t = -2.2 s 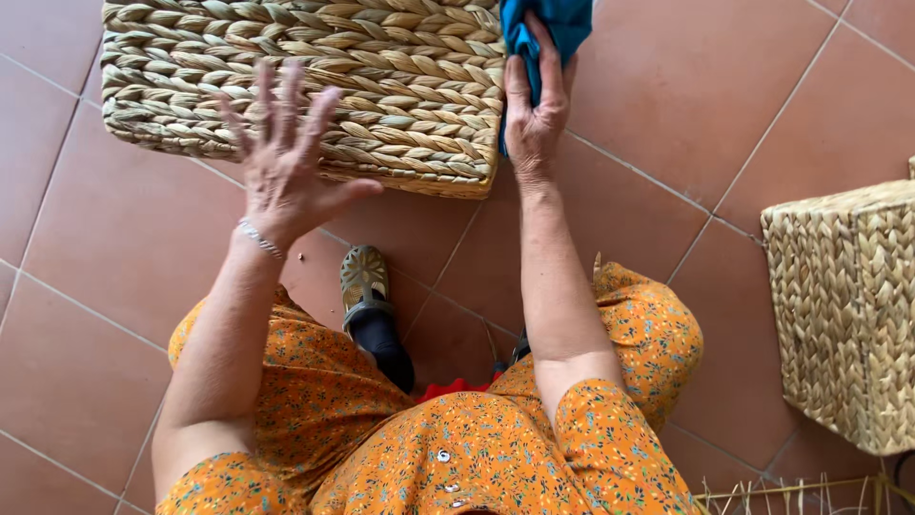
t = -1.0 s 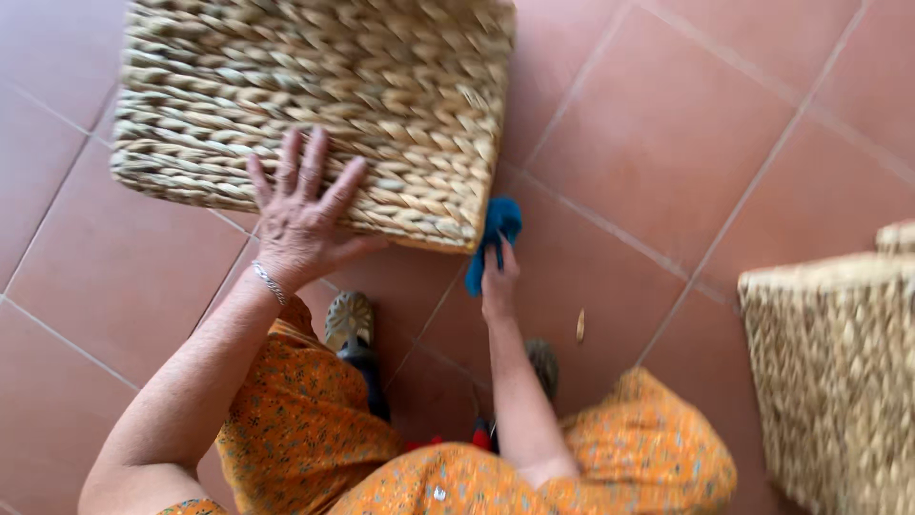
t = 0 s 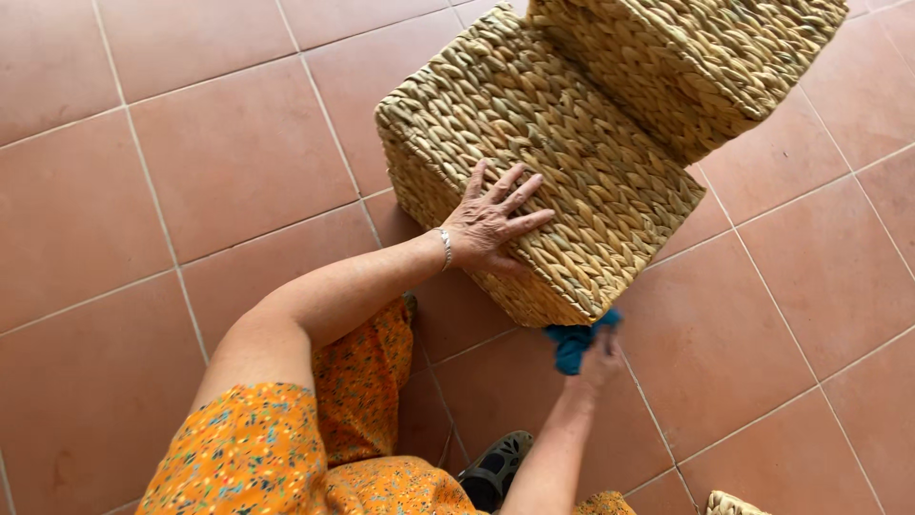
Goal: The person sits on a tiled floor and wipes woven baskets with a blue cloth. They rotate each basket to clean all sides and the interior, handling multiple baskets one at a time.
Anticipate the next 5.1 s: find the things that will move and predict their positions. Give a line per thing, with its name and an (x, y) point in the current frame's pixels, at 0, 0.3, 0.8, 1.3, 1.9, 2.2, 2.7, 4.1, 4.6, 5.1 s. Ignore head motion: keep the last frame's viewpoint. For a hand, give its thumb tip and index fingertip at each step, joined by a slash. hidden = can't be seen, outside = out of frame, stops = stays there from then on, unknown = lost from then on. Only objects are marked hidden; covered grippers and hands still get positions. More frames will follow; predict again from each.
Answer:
blue cloth: (578, 340) (624, 251) (621, 218) (579, 282) (579, 230) (601, 247) (551, 160) hidden (680, 226) (449, 98)
left hand: (521, 279)/(550, 211) (528, 283)/(557, 216) (523, 282)/(551, 194) (557, 291)/(583, 241) (579, 275)/(611, 234) (580, 269)/(609, 266) (549, 181)/(552, 176) unknown
right hand: (614, 318)/(615, 310) (595, 276)/(618, 256) (598, 243)/(588, 222) (567, 291)/(610, 261) (558, 302)/(656, 282) (555, 318)/(659, 284) (566, 306)/(648, 277) stops

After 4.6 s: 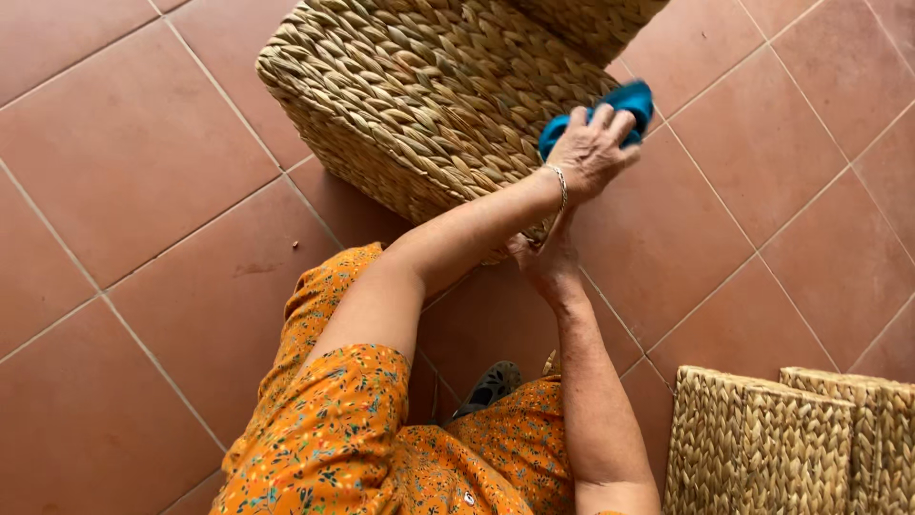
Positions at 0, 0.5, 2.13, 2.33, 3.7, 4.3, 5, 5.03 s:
blue cloth: (608, 117) (328, 14) hidden (402, 117) (467, 173) (469, 177) (521, 178) (521, 180)
small woven basket with notched handles: (761, 449) (761, 449) (761, 449) (761, 449) outside outside (728, 456) (724, 453)
left hand: (614, 156)/(634, 149) (311, 33)/(328, 28) unknown
right hand: (501, 231)/(581, 182) (505, 228)/(585, 182) (510, 237)/(597, 185) (507, 240)/(596, 190) outside outside outside (749, 508)/outside

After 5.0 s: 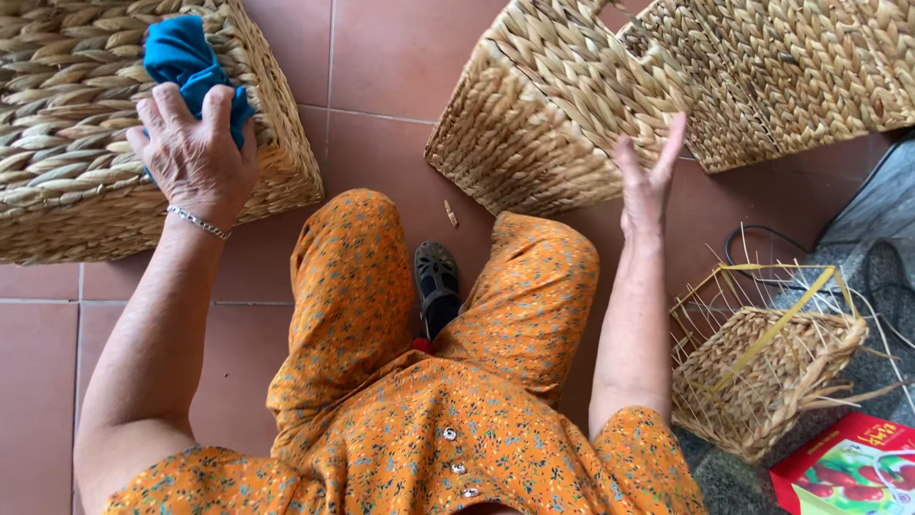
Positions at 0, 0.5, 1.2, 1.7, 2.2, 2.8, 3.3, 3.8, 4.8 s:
blue cloth: (193, 72) (191, 67) (546, 233) (539, 184) (444, 63) (532, 181) (539, 256) (435, 71) (541, 256)
small woven basket with notched handles: (555, 112) (527, 110) (518, 162) (522, 172) (503, 181) (496, 176) (510, 163) (510, 175) (505, 159)
left hand: (237, 133)/(224, 113) (233, 124)/(221, 103) (526, 279)/(569, 250) (517, 222)/(545, 205) (458, 52)/(444, 8) (508, 196)/(522, 173) (518, 293)/(548, 276) (453, 61)/(449, 25) (531, 299)/(559, 283)
right hand: (625, 134)/(678, 108) (587, 128)/(663, 89) (617, 195)/(594, 222) (618, 193)/(596, 221) (585, 198)/(569, 229) (590, 199)/(569, 231) (611, 189)/(591, 220) (607, 185)/(591, 216) (617, 190)/(600, 218)

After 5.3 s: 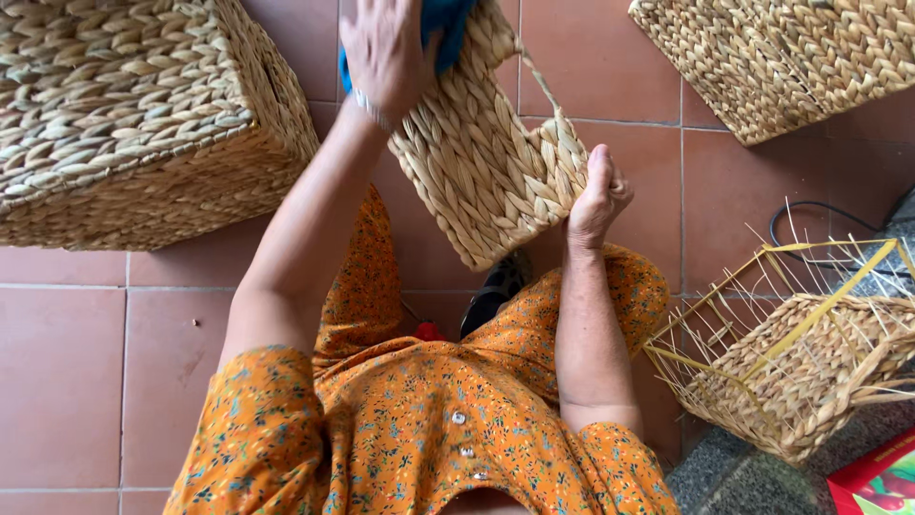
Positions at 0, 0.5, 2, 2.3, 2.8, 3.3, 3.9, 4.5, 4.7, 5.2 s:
blue cloth: (426, 31) (495, 128) (510, 119) (557, 113) (503, 116) (467, 118) (631, 108) (518, 139) (648, 139) (417, 166)
small woven basket with notched handles: (483, 143) (479, 134) (551, 148) (558, 162) (568, 163) (580, 178) (555, 172) (561, 166) (552, 157) (566, 162)
left hand: (440, 55)/outside (475, 163)/(483, 113) (514, 129)/(501, 95) (538, 136)/(529, 101) (526, 135)/(513, 116) (467, 129)/(454, 115) (619, 153)/(610, 114) (521, 163)/(506, 138) (603, 194)/(597, 155) (432, 155)/(415, 147)
right hand: (605, 149)/(591, 185) (609, 147)/(602, 186) (603, 117)/(653, 53) (648, 135)/(697, 75) (661, 139)/(699, 89) (685, 169)/(720, 115) (653, 146)/(693, 96) (656, 132)/(690, 83) (652, 124)/(690, 75) (666, 127)/(699, 79)

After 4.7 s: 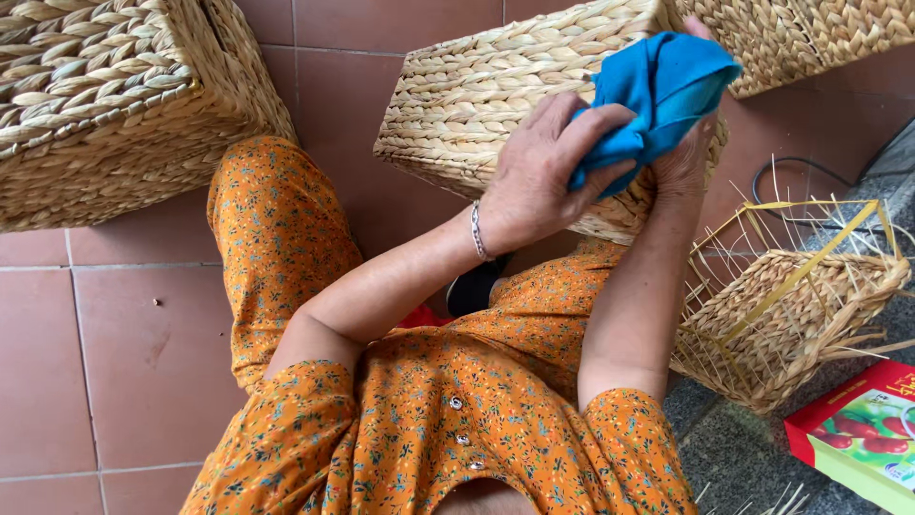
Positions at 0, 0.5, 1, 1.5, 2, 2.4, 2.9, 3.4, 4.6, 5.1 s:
blue cloth: (658, 100) (391, 121) (617, 56) (453, 84) (477, 41) (383, 109) (351, 13) (393, 40) (564, 112) (413, 37)
small woven basket with notched handles: (543, 114) (559, 120) (553, 131) (551, 127) (565, 138) (555, 122) (548, 76) (511, 94) (491, 121) (521, 133)
left hand: (604, 162)/(601, 118) (408, 109)/(389, 98) (592, 78)/(586, 31) (466, 86)/(443, 67) (480, 52)/(473, 28) (380, 64)/(395, 84) outside (366, 4)/outside (564, 191)/(553, 115) (433, 55)/(409, 37)
right hand: (658, 80)/(699, 20) (672, 83)/(707, 24) (680, 102)/(718, 50) (672, 107)/(708, 43) (689, 126)/(724, 65) (706, 100)/(731, 55) (700, 96)/(689, 116) (636, 109)/(617, 120) (593, 41)/(595, 74) (646, 71)/(636, 105)

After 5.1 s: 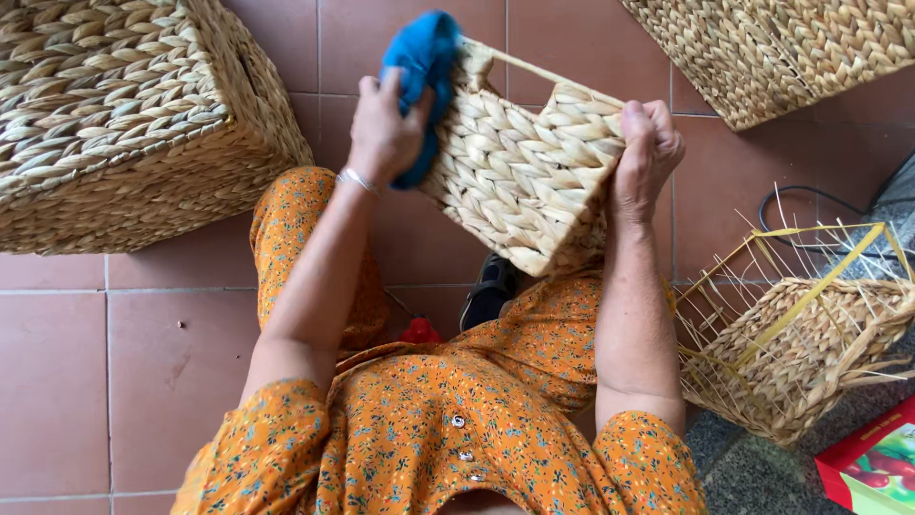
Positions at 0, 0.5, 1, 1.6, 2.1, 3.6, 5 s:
blue cloth: (423, 83) (612, 168) (455, 96) (422, 89) (615, 181) (555, 129) (464, 89)
small woven basket with notched handles: (522, 164) (499, 142) (518, 149) (528, 154) (507, 148) (572, 155) (583, 149)
left hand: (441, 98)/(420, 84) (598, 220)/(590, 182) (469, 114)/(449, 100) (434, 99)/(406, 92) (596, 210)/(586, 175) (570, 186)/(550, 162) (469, 75)/(454, 56)
right hand: (634, 107)/(628, 138) (626, 95)/(621, 130) (643, 87)/(635, 126) (656, 105)/(646, 140) (665, 109)/(633, 143) (738, 108)/(690, 109) (755, 114)/(697, 115)

